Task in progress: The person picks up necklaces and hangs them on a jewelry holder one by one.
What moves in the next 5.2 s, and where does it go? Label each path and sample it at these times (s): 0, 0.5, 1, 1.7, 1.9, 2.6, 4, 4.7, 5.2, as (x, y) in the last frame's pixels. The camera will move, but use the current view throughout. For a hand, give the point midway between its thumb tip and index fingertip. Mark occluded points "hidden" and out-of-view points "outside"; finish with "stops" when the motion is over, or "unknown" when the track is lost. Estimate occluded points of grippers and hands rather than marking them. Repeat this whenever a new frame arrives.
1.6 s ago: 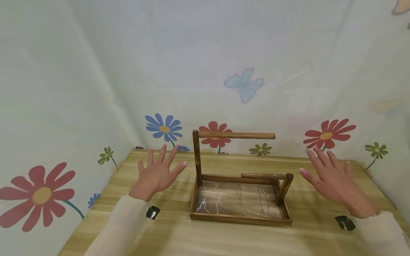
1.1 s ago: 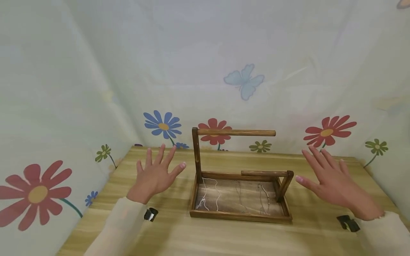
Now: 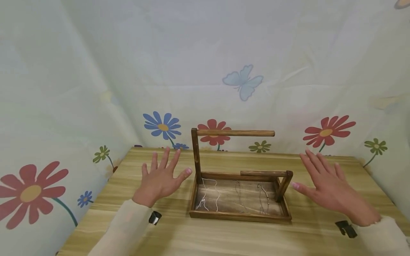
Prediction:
right hand: (289, 167) (286, 169) (283, 173) (280, 179) (281, 180) (279, 190) (277, 196) (279, 199) (278, 207)

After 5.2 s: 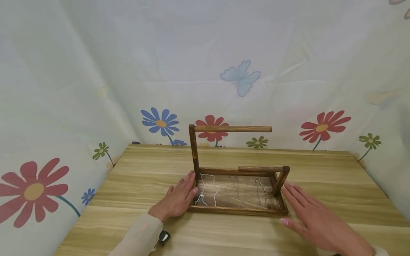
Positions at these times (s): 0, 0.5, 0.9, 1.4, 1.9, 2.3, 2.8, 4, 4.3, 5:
right hand: (274, 201) (262, 201) (254, 200) (248, 196) (243, 195) (245, 193) (248, 192) (251, 197) stops

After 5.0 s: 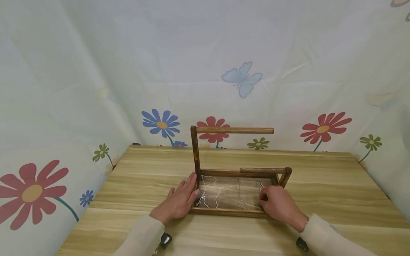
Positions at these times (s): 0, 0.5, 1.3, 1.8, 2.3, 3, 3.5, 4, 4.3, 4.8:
thin gold necklace with curved pendant: (260, 186) (260, 186) (260, 190) (262, 198) (264, 198) (263, 196) (259, 190) (252, 185) (250, 180) (241, 174)
right hand: (254, 200) (258, 199) (254, 192) (254, 193) (255, 185) (253, 177) (252, 167) (247, 159) (242, 154) (235, 146)

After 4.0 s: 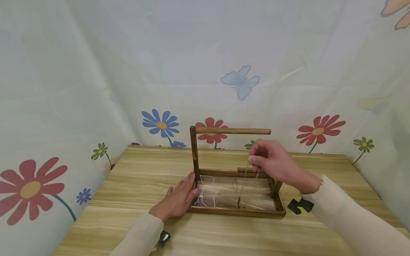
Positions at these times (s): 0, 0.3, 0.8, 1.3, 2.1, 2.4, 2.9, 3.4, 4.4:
thin gold necklace with curved pendant: (249, 183) (246, 179) (238, 173) (234, 167) (225, 165) (222, 165) (221, 159) (220, 156) (230, 150)
right hand: (244, 158) (239, 154) (232, 146) (227, 140) (217, 135) (215, 135) (213, 130) (214, 125) (224, 121)

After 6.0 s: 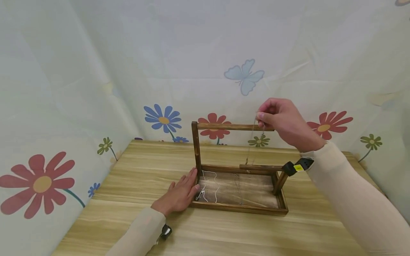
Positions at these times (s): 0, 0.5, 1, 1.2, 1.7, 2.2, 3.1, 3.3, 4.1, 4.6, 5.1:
thin gold necklace with curved pendant: (255, 146) (265, 143) (273, 142) (277, 142) (277, 141) (276, 141) (271, 140) (268, 141) (262, 140) (261, 141) (255, 140)
right hand: (252, 116) (263, 115) (272, 114) (275, 113) (277, 112) (275, 111) (269, 110) (268, 110) (262, 111) (258, 111) (254, 111)

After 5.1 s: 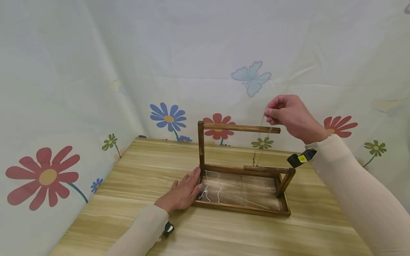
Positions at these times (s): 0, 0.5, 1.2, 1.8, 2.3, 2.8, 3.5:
thin gold necklace with curved pendant: (261, 141) (256, 141) (251, 141) (243, 141) (236, 141) (229, 140) (221, 138)
right hand: (260, 112) (255, 112) (249, 112) (239, 112) (232, 113) (225, 112) (215, 109)

